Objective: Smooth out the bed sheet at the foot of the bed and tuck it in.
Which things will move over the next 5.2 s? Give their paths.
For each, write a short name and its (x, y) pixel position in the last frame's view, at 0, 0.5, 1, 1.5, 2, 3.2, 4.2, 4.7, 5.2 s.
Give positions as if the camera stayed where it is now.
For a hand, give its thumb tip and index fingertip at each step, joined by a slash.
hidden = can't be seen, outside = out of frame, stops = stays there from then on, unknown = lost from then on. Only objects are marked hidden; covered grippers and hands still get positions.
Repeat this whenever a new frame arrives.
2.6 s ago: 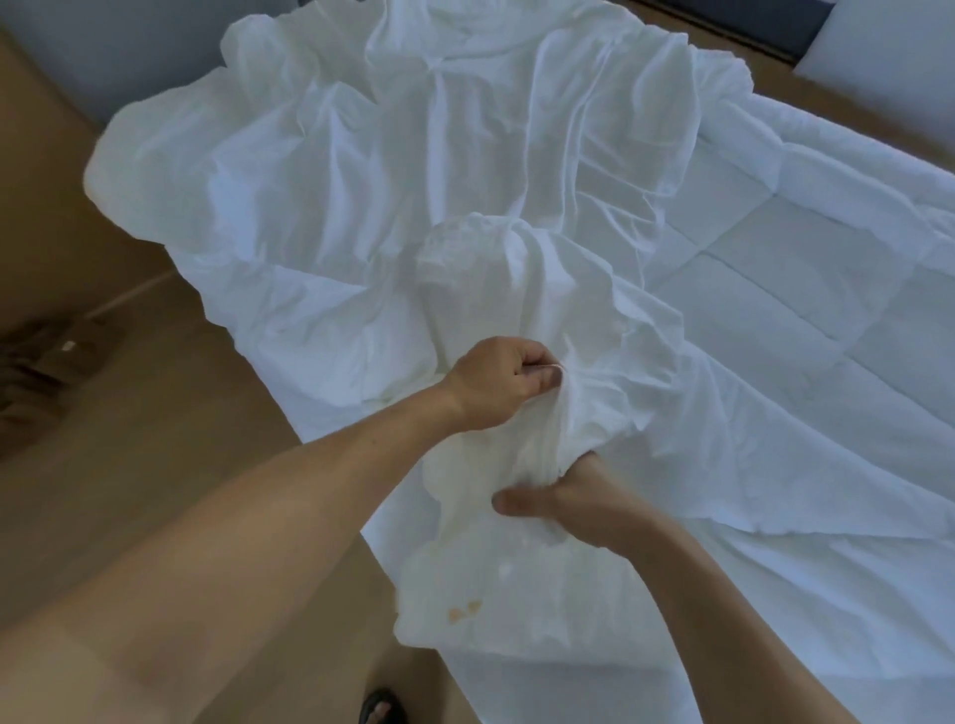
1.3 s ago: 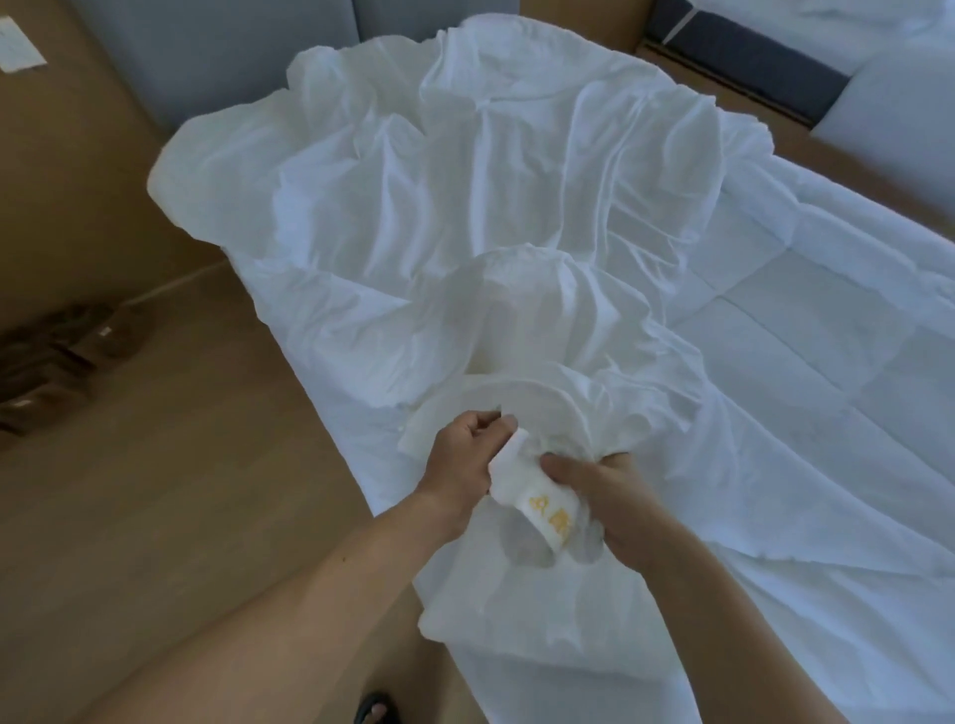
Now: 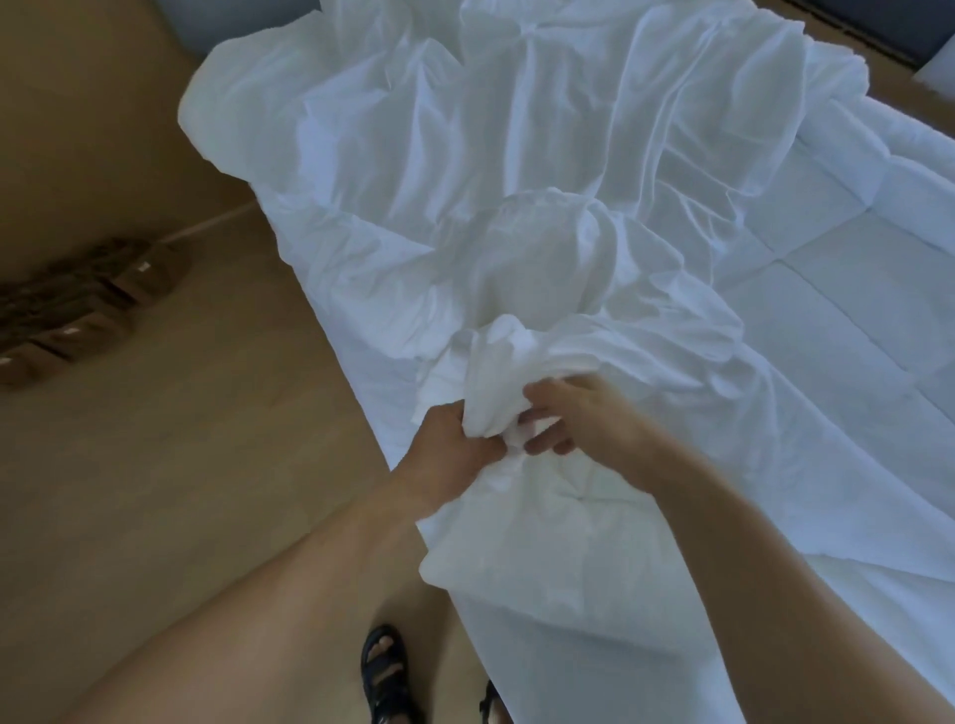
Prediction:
white duvet cover: (507, 209) (509, 212) (495, 227) (522, 209) (527, 216) (565, 201) (774, 528) outside (910, 539)
white quilted duvet: (843, 358) (843, 358) (728, 385) (802, 366) (832, 382) outside hidden hidden hidden
left hand: (509, 447)/(516, 421) (472, 387)/(495, 387) (464, 409)/(466, 398) (488, 410)/(492, 402) (465, 368)/(517, 413) (531, 338)/(538, 342) outside outside outside
right hand: (522, 391)/(502, 411) (530, 439)/(534, 445) (477, 563)/(481, 558) (520, 436)/(513, 433) (541, 456)/(530, 455) (714, 431)/(712, 430) outside/(909, 593) outside outside

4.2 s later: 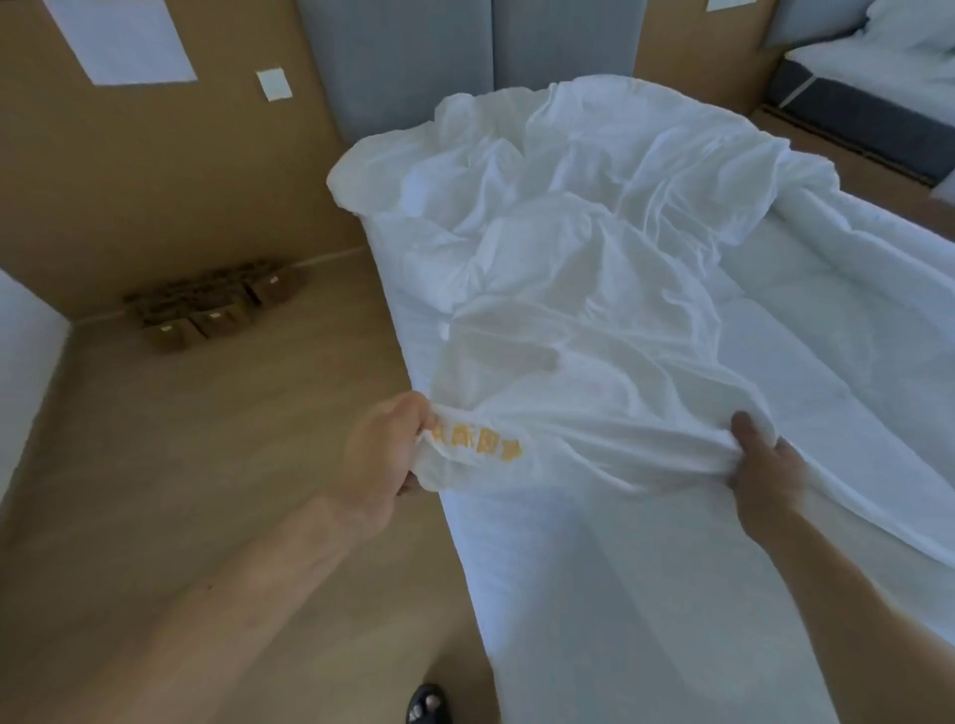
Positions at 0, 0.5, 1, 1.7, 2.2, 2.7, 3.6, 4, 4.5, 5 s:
white duvet cover: (567, 269) (690, 298) (667, 323) (615, 344) (608, 386) (577, 365) (530, 327) (541, 336) (547, 332) (509, 303)
white quilted duvet: (843, 358) outside (942, 409) (876, 413) (859, 445) (826, 422) (706, 333) (703, 359) (727, 365) (661, 327)
left hand: (425, 420)/(413, 437) (535, 472)/(526, 517) (693, 629)/(680, 662) (561, 537)/(552, 541) (602, 545)/(603, 546) (599, 591)/(598, 586) (474, 329)/(461, 346) (452, 328)/(449, 335) (459, 373)/(495, 348) (408, 303)/(414, 320)
right hand: (738, 410)/(726, 424) (782, 490)/(781, 503) (635, 536)/(637, 527) (705, 698)/(676, 648) (675, 710)/(689, 696) (565, 557)/(597, 545) (561, 536)/(568, 525) (527, 590)/(513, 583) (501, 597)/(535, 538) (533, 589)/(523, 561)

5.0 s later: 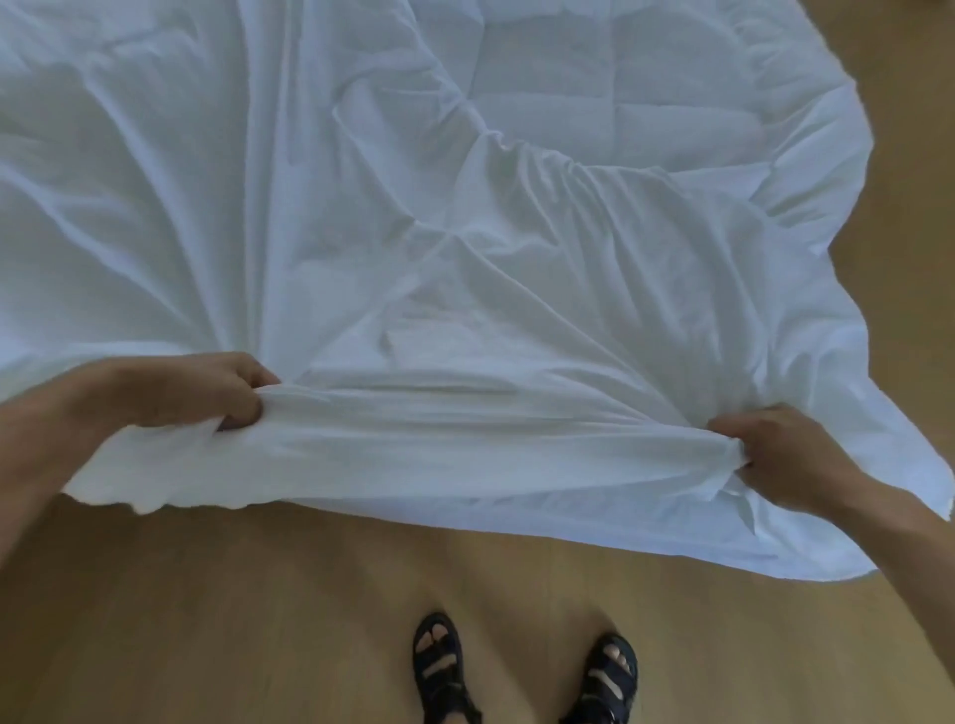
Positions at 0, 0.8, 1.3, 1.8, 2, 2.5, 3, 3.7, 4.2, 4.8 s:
white duvet cover: (388, 269) (411, 305) (427, 288) (454, 276) (455, 283) (434, 271) (415, 267) (432, 272) (423, 262) (433, 275)
white quilted duvet: (642, 90) (647, 116) stops
left hand: (242, 429)/(283, 437) (467, 425)/(465, 404) (455, 373)/(442, 368) (434, 248)/(414, 257) (417, 277)/(401, 297) (461, 404)/(450, 336) (417, 421)/(362, 449) (420, 281)/(401, 303) (455, 430)/(447, 470) (412, 254)/(385, 249)
right hand: (755, 468)/(724, 463) (559, 434)/(563, 428) (623, 284)/(623, 294) (625, 263)/(632, 256) (513, 394)/(548, 341) (586, 373)/(602, 413) (644, 351)/(642, 401) (564, 391)/(586, 404) (642, 478)/(738, 484) (633, 273)/(646, 290)

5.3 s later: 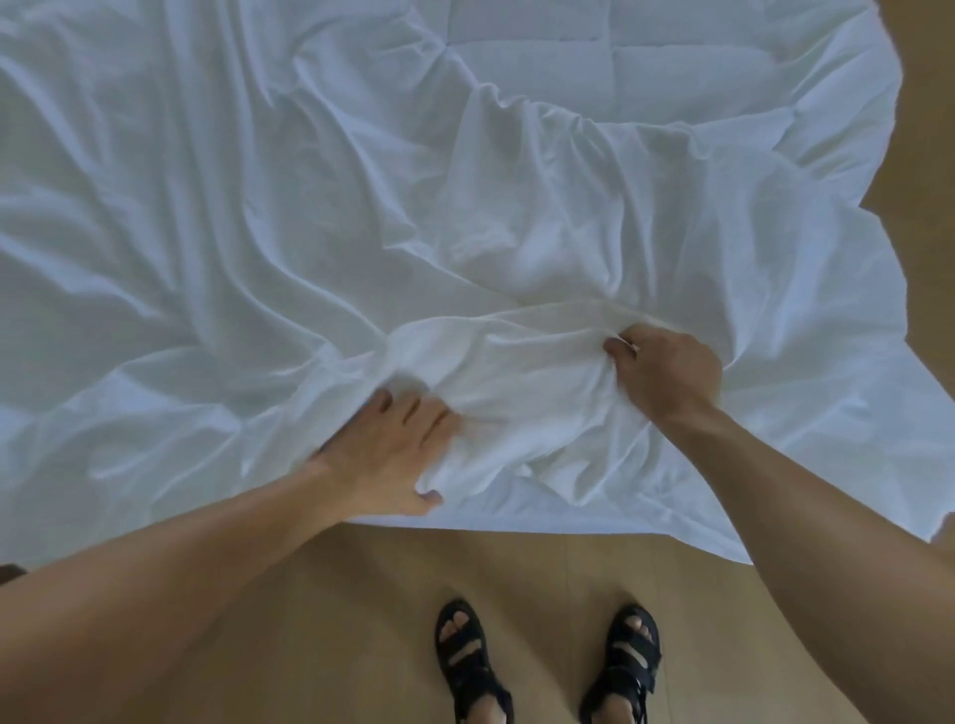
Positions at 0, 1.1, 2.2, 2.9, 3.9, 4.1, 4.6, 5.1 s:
white duvet cover: (410, 276) (442, 325) (401, 368) (339, 398) (235, 432) (216, 434) (218, 456) (238, 421)
left hand: (418, 499)/(424, 427) (398, 485)/(433, 456) (386, 545)/(395, 486) (281, 589)/(271, 511) (195, 512)/(175, 529) (158, 489)/(141, 507) (179, 477)/(170, 485) (192, 461)/(191, 456)
right hand: (615, 331)/(622, 344) (658, 518)/(676, 501) (487, 551)/(483, 533) (409, 615)/(415, 594) (266, 588)/(289, 559) (259, 587)/(270, 567) outside outside

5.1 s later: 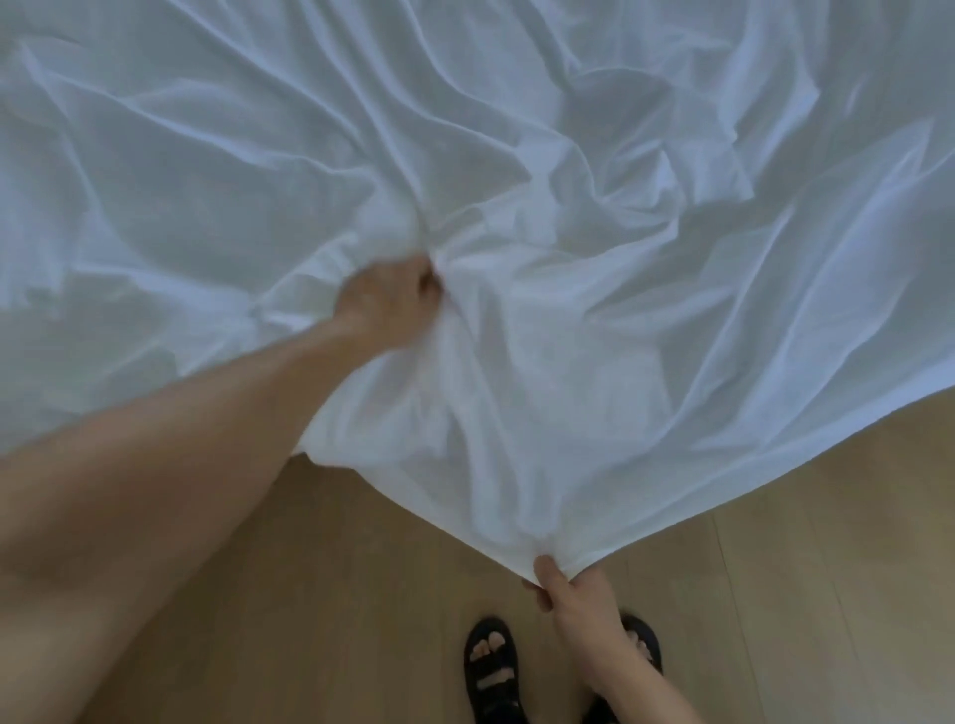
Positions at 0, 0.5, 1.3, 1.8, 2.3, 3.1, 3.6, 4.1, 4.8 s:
white duvet cover: (492, 216) (502, 165) (506, 87) (504, 90) (524, 53) (522, 120) (548, 153) (661, 160) (793, 96)
left hand: (438, 272)/(423, 280) (483, 296)/(465, 312) (490, 186)/(463, 198) (407, 54)/(395, 77) (390, 51)/(374, 77) (516, 316)/(525, 296) (564, 439)/(567, 420) (722, 400)/(722, 359) (752, 341)/(770, 273)
right hand: (542, 566)/(538, 584) (605, 365)/(656, 303) (693, 29)/(672, 38) (619, 241)/(641, 262) (700, 49)/(727, 67) (661, 398)/(657, 292) (774, 413)/(744, 402) (952, 312)/(948, 274) outside

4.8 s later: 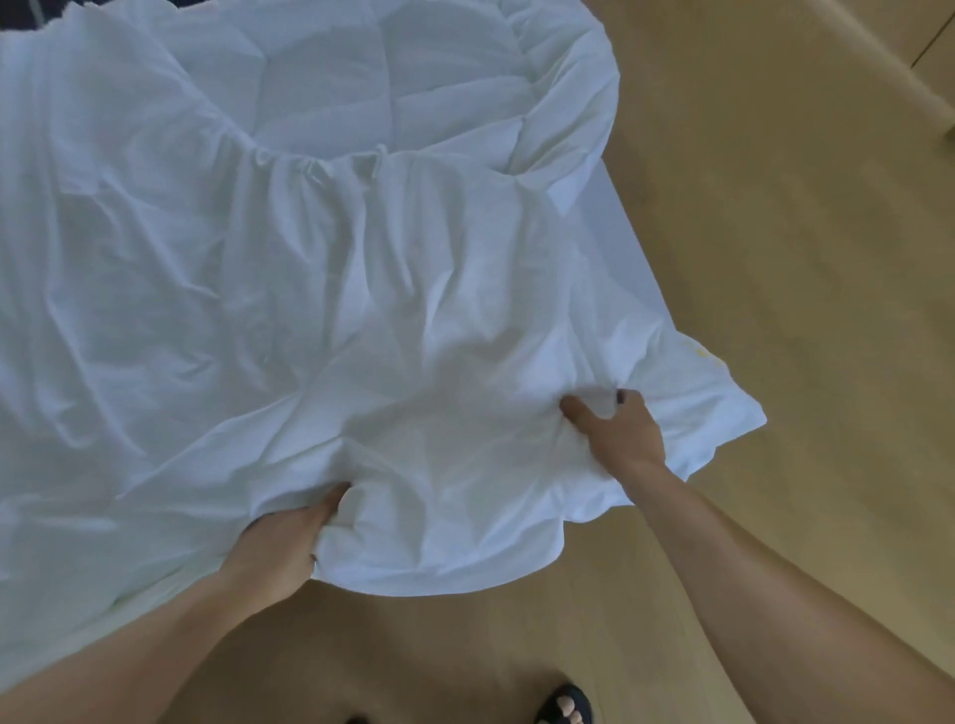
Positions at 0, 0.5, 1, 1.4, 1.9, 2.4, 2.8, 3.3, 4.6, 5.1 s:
white duvet cover: (269, 343) (294, 337) (324, 358) (352, 344) (368, 262) (355, 175) (410, 76) (308, 99) outside outside
white quilted duvet: (403, 82) (418, 105) (457, 110) (445, 90) (451, 86) (449, 110) (494, 81) (467, 103) (382, 57) (382, 57)
left hand: (322, 536)/(340, 468) (360, 535)/(358, 472) (427, 565)/(394, 465) (593, 410)/(545, 356) (562, 238)/(504, 249) (525, 204)/(499, 218) (617, 169)/(610, 170) (442, 126)/(432, 140) (385, 51)/(386, 58) outside
right hand: (570, 392)/(612, 392) (622, 381)/(672, 362) (756, 381)/(770, 374) (707, 310)/(705, 322) (698, 344)/(700, 346) (586, 153)/(590, 173) (664, 154)/(656, 168) (504, 81)/(496, 92) outside outside

